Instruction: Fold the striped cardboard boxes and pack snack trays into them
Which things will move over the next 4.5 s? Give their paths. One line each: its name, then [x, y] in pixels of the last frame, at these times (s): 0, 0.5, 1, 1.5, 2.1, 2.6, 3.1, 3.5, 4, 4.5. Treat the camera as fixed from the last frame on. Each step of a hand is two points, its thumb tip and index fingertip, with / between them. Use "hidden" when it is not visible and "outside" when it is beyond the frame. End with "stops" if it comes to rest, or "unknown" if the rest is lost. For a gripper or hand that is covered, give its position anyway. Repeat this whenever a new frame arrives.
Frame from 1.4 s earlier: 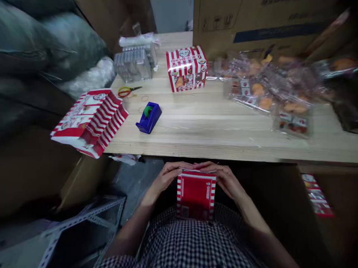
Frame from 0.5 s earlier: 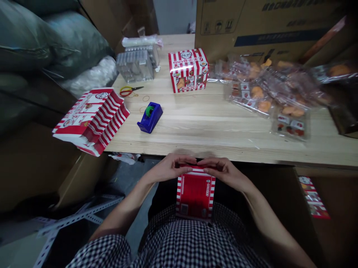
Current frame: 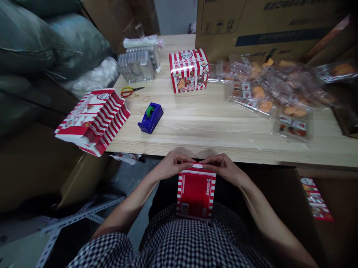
red and white striped box: [196, 194] [195, 194] [195, 195] [195, 195] [193, 196] [196, 193] [205, 186] [204, 188] [204, 192] [203, 182]
left hand: [194, 166]/[197, 164] [192, 169]/[199, 166] [189, 171]/[196, 168] [186, 178]/[195, 166] [183, 178]/[191, 171] [186, 172]/[194, 168] [152, 127]/[141, 119] [146, 119]/[142, 124] [144, 118]/[142, 122] [142, 131]/[140, 135]
right hand: [202, 168]/[199, 166] [202, 171]/[197, 169] [202, 171]/[197, 168] [205, 172]/[197, 168] [208, 182]/[196, 172] [201, 176]/[196, 169] [214, 168]/[209, 162] [213, 171]/[208, 164] [213, 177]/[208, 169] [219, 167]/[217, 158]

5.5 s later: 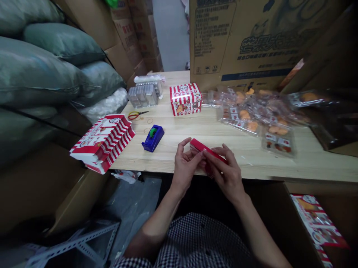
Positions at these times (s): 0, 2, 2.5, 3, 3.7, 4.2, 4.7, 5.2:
red and white striped box: [96, 136] hidden [94, 137] [139, 131] [203, 180] [207, 185] [200, 200] [198, 203]
left hand: [205, 152]/[193, 139] [195, 174]/[199, 162] [117, 137]/[103, 134] [114, 146]/[113, 139] [204, 188]/[202, 176] [204, 192]/[204, 186] [188, 175]/[189, 166] [184, 172]/[185, 171]

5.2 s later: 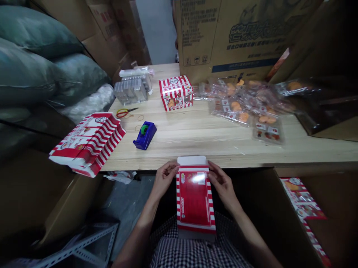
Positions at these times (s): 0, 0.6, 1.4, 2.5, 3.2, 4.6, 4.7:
red and white striped box: [195, 197] [197, 196] [198, 198] [201, 200] [201, 204] stops
left hand: [179, 168]/[180, 166] [184, 165]/[185, 168] [187, 166]/[184, 158] [191, 165]/[194, 159] [190, 175]/[194, 174] [195, 177]/[200, 169] [194, 179]/[199, 168]
right hand: [209, 175]/[209, 161] [208, 165]/[209, 165] [208, 169]/[211, 158] [208, 167]/[206, 161] [214, 175]/[212, 176] [214, 174]/[207, 171] [214, 176]/[208, 172]

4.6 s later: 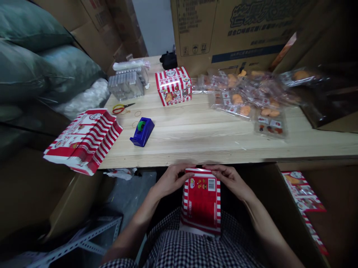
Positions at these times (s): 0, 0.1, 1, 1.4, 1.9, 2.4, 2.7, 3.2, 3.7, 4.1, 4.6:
red and white striped box: [201, 201] [202, 203] [199, 198] [198, 196] [203, 189] [200, 191] [199, 183] [192, 181] [187, 179] [197, 178] [197, 181]
left hand: [193, 174]/[199, 166] [193, 176]/[198, 165] [190, 167]/[194, 166] [189, 163]/[194, 161] [141, 140]/[135, 138] [131, 137]/[132, 140] [130, 145]/[130, 148] [185, 179]/[173, 153] [186, 174]/[173, 157] [187, 172]/[166, 150] [195, 171]/[187, 144]
right hand: [213, 171]/[206, 167] [213, 172]/[207, 169] [205, 171]/[201, 167] [206, 167]/[201, 161] [216, 167]/[214, 162] [215, 170]/[214, 162] [220, 166]/[220, 158] [203, 188]/[195, 182] [198, 189]/[189, 186] [206, 175]/[203, 171] [218, 161]/[219, 157]

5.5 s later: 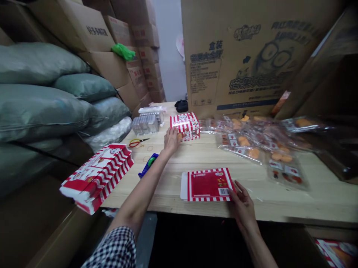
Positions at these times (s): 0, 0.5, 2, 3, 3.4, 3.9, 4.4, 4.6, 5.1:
red and white striped box: [208, 185] [214, 186] [211, 188] [212, 210] [209, 212] [208, 210] [208, 192] [210, 196] [207, 183]
clear wrapped snack tray: [241, 149] [243, 146] [152, 193] [164, 213] [167, 212] [172, 202] [197, 184] [205, 184] [207, 180]
left hand: [180, 138]/[179, 129] [200, 166]/[201, 159] [148, 201]/[143, 190] [157, 216]/[161, 210] [167, 214]/[168, 209] [167, 200]/[170, 191] [195, 205]/[187, 177] [196, 202]/[194, 182] [193, 180]/[197, 169]
right hand: [230, 188]/[234, 180] [249, 158]/[249, 151] [204, 206]/[195, 170] [203, 226]/[190, 190] [201, 228]/[189, 192] [196, 224]/[191, 189] [199, 207]/[218, 175] [205, 204]/[243, 180] [225, 179]/[220, 168]

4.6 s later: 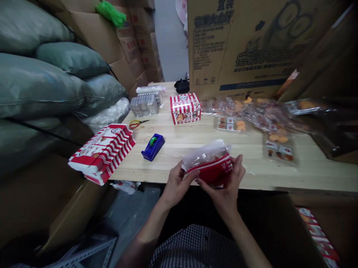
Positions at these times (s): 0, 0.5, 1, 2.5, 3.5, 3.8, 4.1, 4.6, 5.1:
red and white striped box: [210, 167] [207, 156] [210, 181] [202, 224] [201, 225] [201, 223] [201, 227] stops
left hand: [197, 171]/[196, 156] [195, 153]/[198, 145] [197, 160]/[201, 161] [189, 196]/[195, 191] [188, 191]/[188, 197] [189, 187]/[185, 184] [190, 192]/[196, 187] [193, 196]/[199, 194] [197, 195]/[203, 189]
right hand: [205, 174]/[242, 153] [224, 153]/[220, 145] [221, 159]/[217, 158] [215, 197]/[214, 200] [214, 195]/[214, 200] [214, 189]/[217, 180] [213, 192]/[209, 189] [213, 198]/[208, 198] [210, 195]/[206, 191]

